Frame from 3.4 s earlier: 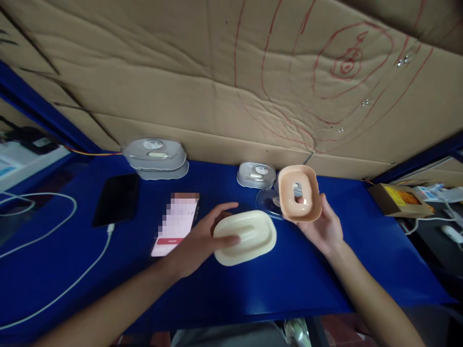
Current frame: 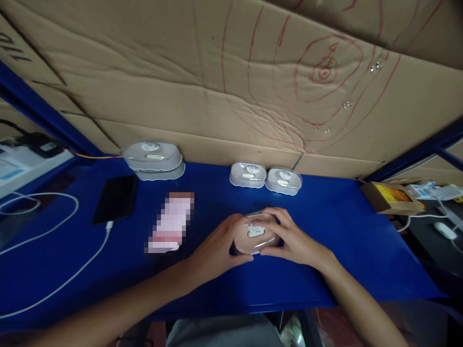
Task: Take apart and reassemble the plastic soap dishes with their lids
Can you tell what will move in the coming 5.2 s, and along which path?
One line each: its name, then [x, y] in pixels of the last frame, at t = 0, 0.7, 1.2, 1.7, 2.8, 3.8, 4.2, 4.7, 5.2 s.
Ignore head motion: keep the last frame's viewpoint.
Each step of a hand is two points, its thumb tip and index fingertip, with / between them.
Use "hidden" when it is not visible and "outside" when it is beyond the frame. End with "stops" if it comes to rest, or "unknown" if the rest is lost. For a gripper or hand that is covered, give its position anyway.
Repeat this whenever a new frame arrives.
peach soap dish tray: [255, 235] [254, 231] [245, 224] [319, 191] [273, 177] stops
clear lid of peach dish: [255, 230] [254, 228] [246, 221] [320, 187] [273, 174] stops
cream base of peach dish: [254, 235] [253, 232] [244, 225] [319, 193] [272, 178] stops
grey soap dish tray: [247, 175] [247, 175] [247, 175] [247, 175] [243, 243] [244, 224] [256, 217] [263, 208] [234, 235]
clear lid of grey dish: [248, 172] [248, 172] [248, 172] [248, 172] [249, 223] [263, 195] stops
cream base of grey dish: [247, 176] [247, 176] [247, 176] [247, 176] [243, 241] [232, 248] [216, 225] [229, 237] [232, 237]
left hand: [248, 258]/[251, 221] [241, 250]/[254, 218] [233, 245]/[241, 208] [233, 217]/[238, 194] [232, 264]/[238, 221] [231, 263]/[233, 212] [220, 268]/[211, 206] [233, 262]/[226, 210] [236, 260]/[233, 215]
right hand: [261, 254]/[252, 227] [265, 251]/[258, 219] [261, 246]/[251, 216] [325, 202]/[324, 185] [254, 250]/[250, 215] [250, 245]/[250, 229] [251, 237]/[252, 222] [275, 222]/[260, 217] [241, 263]/[233, 245]

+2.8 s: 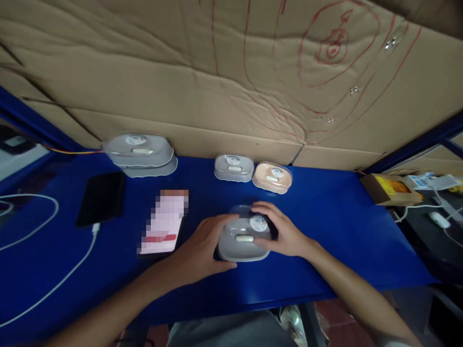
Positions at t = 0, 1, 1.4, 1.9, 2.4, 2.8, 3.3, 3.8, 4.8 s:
grey soap dish tray: [244, 241] [244, 221] [257, 213] [264, 204] [235, 234] [240, 228] [236, 229] [238, 229] [251, 213]
clear lid of grey dish: [250, 223] [266, 193] [266, 193] [266, 193] [266, 193] [266, 193] [266, 193] [259, 196] [249, 209]
cream base of grey dish: [244, 239] [232, 247] [215, 226] [228, 236] [232, 236] [225, 235] [238, 227] [238, 228] [251, 213]
left hand: [232, 262]/[238, 218] [232, 261]/[232, 208] [221, 270]/[208, 204] [234, 261]/[225, 207] [237, 258]/[232, 212] [216, 234]/[220, 199] [224, 224]/[234, 215] [223, 218]/[236, 218] [228, 221]/[231, 210]
right hand: [255, 248]/[250, 212] [251, 243]/[251, 225] [252, 234]/[252, 218] [277, 219]/[261, 213] [242, 260]/[233, 243] [249, 245]/[236, 238] [250, 246]/[239, 227] [276, 209]/[269, 191] [261, 230]/[252, 210]

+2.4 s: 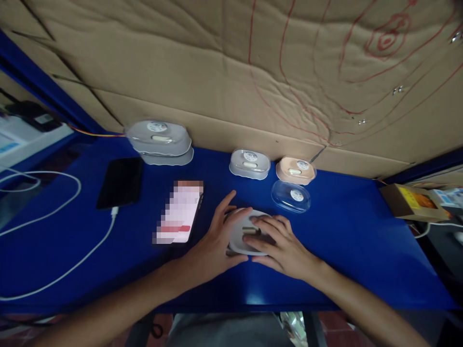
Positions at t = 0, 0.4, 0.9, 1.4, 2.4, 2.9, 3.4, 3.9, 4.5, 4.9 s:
grey soap dish tray: [250, 233] [254, 227] [251, 228] [254, 228] [266, 213] [335, 187] [307, 175] [298, 174] stops
clear lid of grey dish: [291, 197] [291, 197] [291, 197] [284, 198] [268, 210] [339, 184] [311, 171] [299, 170] stops
cream base of grey dish: [248, 235] [241, 233] [253, 227] [254, 227] [266, 213] [335, 188] [306, 176] [297, 175] stops
grey soap dish tray: [250, 165] [250, 165] [250, 165] [250, 165] [250, 165] [254, 166] [258, 217] [255, 235] [255, 227] [265, 220]
clear lid of grey dish: [250, 160] [250, 160] [250, 160] [250, 160] [250, 160] [255, 162] [262, 215] [275, 203] [279, 191] [279, 191]
cream base of grey dish: [250, 165] [250, 165] [250, 165] [250, 165] [250, 165] [254, 166] [257, 215] [255, 233] [255, 227] [252, 240]
left hand: [249, 257]/[249, 211] [233, 231]/[235, 195] [240, 222]/[248, 213] [239, 216]/[250, 216] [243, 219]/[244, 207] [246, 181]/[250, 160] [242, 227]/[252, 209] [237, 254]/[250, 204] [245, 250]/[248, 204] [244, 251]/[248, 202]
right hand: [254, 260]/[245, 241] [261, 245]/[249, 237] [262, 246]/[252, 226] [292, 211]/[285, 192] [274, 231]/[267, 209] [341, 197]/[339, 182] [312, 192]/[313, 172] [279, 219]/[276, 199] [262, 253]/[257, 225] [274, 239]/[267, 223]

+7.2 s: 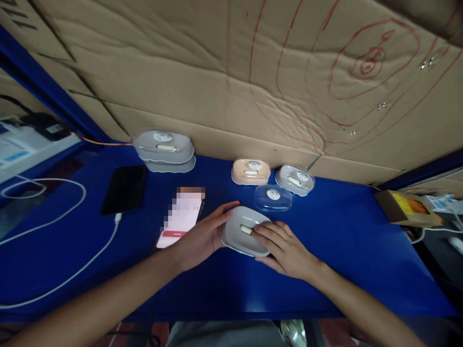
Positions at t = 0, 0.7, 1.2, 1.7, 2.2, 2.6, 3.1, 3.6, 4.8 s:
grey soap dish tray: [247, 232] [250, 238] [251, 237] [254, 237] [252, 234] [254, 238] [255, 237] [255, 239] [251, 243]
clear lid of grey dish: [273, 197] [272, 210] [257, 233] [262, 232] [259, 230] [258, 233] [256, 233] [261, 230] [230, 234]
cream base of grey dish: [246, 231] [250, 236] [251, 235] [254, 235] [252, 232] [254, 234] [254, 234] [256, 237] [252, 239]
left hand: [235, 211]/[239, 204] [242, 221]/[243, 209] [240, 215]/[246, 209] [241, 219]/[250, 213] [240, 219]/[249, 210] [238, 218]/[252, 210] [238, 221]/[250, 209] [256, 264]/[251, 210] [259, 265]/[253, 212]
right hand: [257, 259]/[250, 233] [275, 223]/[277, 203] [255, 260]/[256, 226] [254, 265]/[254, 228] [257, 259]/[254, 225] [258, 263]/[256, 232] [257, 261]/[256, 226] [260, 272]/[258, 226] [258, 267]/[261, 234]

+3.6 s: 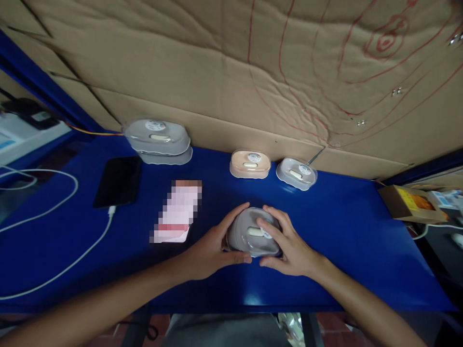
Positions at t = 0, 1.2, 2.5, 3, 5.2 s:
peach soap dish tray: [250, 165] [250, 165] [250, 165] [250, 165] [251, 181]
clear lid of peach dish: [251, 161] [251, 161] [251, 161] [251, 161] [252, 177]
cream base of peach dish: [250, 166] [250, 166] [250, 166] [250, 166] [251, 182]
left hand: [253, 260]/[249, 204] [256, 262]/[251, 207] [250, 253]/[250, 208] [237, 214]/[247, 214] [245, 194]/[249, 177]
right hand: [258, 267]/[256, 221] [256, 262]/[259, 229] [254, 262]/[252, 224] [261, 262]/[262, 229] unknown

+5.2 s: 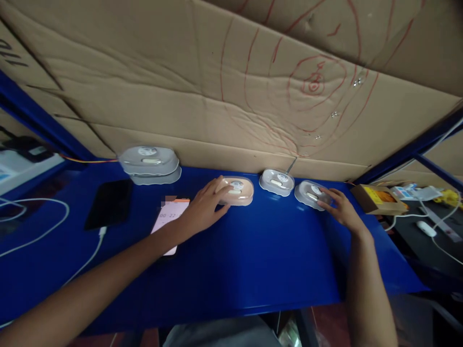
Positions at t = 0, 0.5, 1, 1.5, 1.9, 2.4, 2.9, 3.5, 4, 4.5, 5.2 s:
peach soap dish tray: [236, 192] [240, 236] [238, 242] [236, 235] [262, 210] [239, 234] [234, 233] [233, 234] [232, 234] [273, 236] [243, 234]
clear lid of peach dish: [236, 188] [243, 232] [261, 210] [263, 206] [263, 206] [263, 206] [263, 206] [263, 206] [263, 206] [263, 206] [254, 209]
cream base of peach dish: [235, 193] [239, 238] [237, 241] [227, 254] [228, 241] [220, 244] [231, 238] [230, 238] [231, 235] [271, 238] [243, 234]
left hand: [230, 203]/[234, 188] [235, 260]/[242, 218] [232, 268]/[237, 216] [239, 263]/[234, 213] [227, 247]/[232, 214] [225, 235]/[228, 213] [221, 219]/[230, 214] [222, 218]/[231, 216] [222, 216]/[234, 217] [241, 234]/[249, 216] [240, 254]/[238, 220]

